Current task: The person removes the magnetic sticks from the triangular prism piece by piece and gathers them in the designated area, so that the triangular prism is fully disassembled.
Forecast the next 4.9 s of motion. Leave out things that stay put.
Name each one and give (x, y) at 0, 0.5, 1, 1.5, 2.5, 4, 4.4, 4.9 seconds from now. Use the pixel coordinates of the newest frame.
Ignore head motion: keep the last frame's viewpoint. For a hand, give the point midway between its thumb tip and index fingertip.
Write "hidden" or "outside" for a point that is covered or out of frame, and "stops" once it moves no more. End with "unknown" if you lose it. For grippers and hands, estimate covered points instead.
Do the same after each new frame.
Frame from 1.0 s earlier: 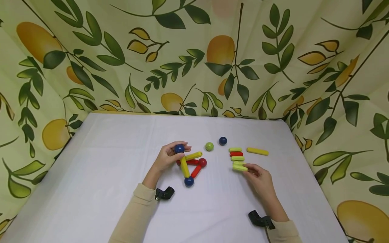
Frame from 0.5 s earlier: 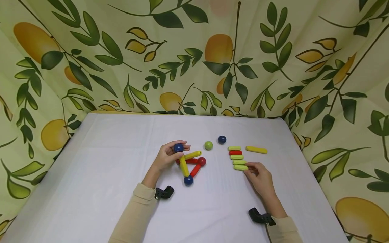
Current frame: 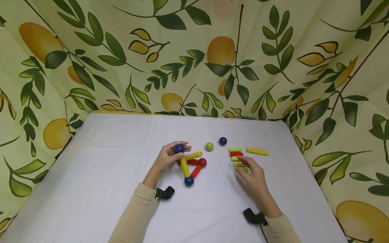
long yellow magnetic stick: (193, 156) (193, 156) (193, 156) (195, 156) (258, 154) (258, 159) stops
left hand: (187, 150) (187, 150) (187, 150) (187, 150) (188, 150) (187, 149) (186, 153) (186, 159)
right hand: (239, 164) (207, 157) (199, 157) (202, 156) (268, 157) (272, 160) (275, 158) (228, 160)

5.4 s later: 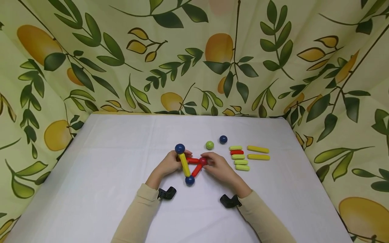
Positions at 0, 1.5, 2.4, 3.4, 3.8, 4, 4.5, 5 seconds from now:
red magnetic ball: (204, 161) (216, 151) stops
dark blue magnetic ball: (180, 148) (180, 148) (180, 148) (181, 147) (181, 147) (182, 147) (196, 146) (213, 155)
right hand: (204, 163) (215, 152) (218, 148) (180, 148) (181, 149) (182, 148) (195, 147) (213, 157)

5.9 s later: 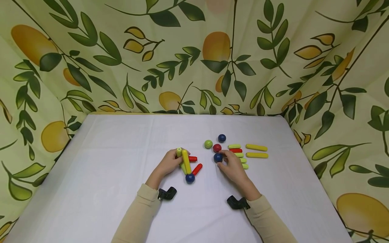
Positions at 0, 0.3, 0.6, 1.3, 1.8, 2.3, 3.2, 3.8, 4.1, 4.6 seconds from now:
short light green magnetic stick: (179, 152) (179, 152) (179, 152) (179, 152) (179, 151) (178, 152) (198, 149) (240, 168) stops
right hand: (220, 159) (221, 156) (216, 155) (186, 153) (178, 152) (178, 152) (201, 148) (246, 167) (248, 171) (251, 171)

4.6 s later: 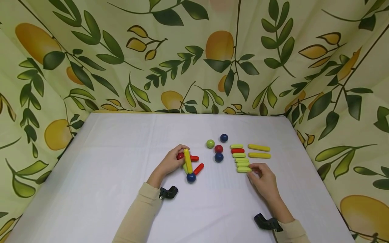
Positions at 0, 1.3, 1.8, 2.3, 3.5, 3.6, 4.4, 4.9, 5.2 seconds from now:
long yellow magnetic stick: (188, 161) (188, 161) (188, 162) (193, 163) (203, 159) (208, 159) (265, 161) (261, 162) (261, 162)
right hand: (253, 171) (193, 156) (186, 156) (193, 158) (210, 158) (215, 158) (275, 161) stops

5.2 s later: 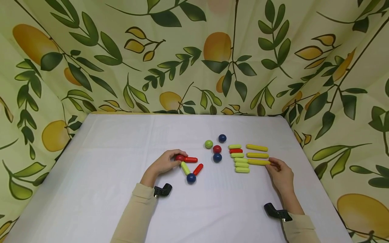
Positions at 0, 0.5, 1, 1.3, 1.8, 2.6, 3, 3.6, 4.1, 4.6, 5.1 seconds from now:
short red magnetic stick: (198, 169) (198, 169) (198, 169) (198, 169) (199, 170) (201, 168) (211, 168) (245, 177) (244, 174) stops
right hand: (272, 163) (262, 160) (213, 169) (202, 169) (200, 171) (201, 170) (213, 169) (250, 178) (251, 177) (247, 174) (211, 167)

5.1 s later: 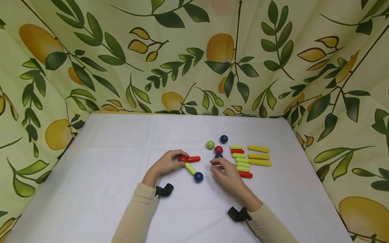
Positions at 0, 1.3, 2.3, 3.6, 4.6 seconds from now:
short red magnetic stick: (194, 159) (194, 160) (223, 169) (247, 180) (247, 180)
right hand: (212, 168) (197, 162) (227, 170) (248, 178) (201, 173)

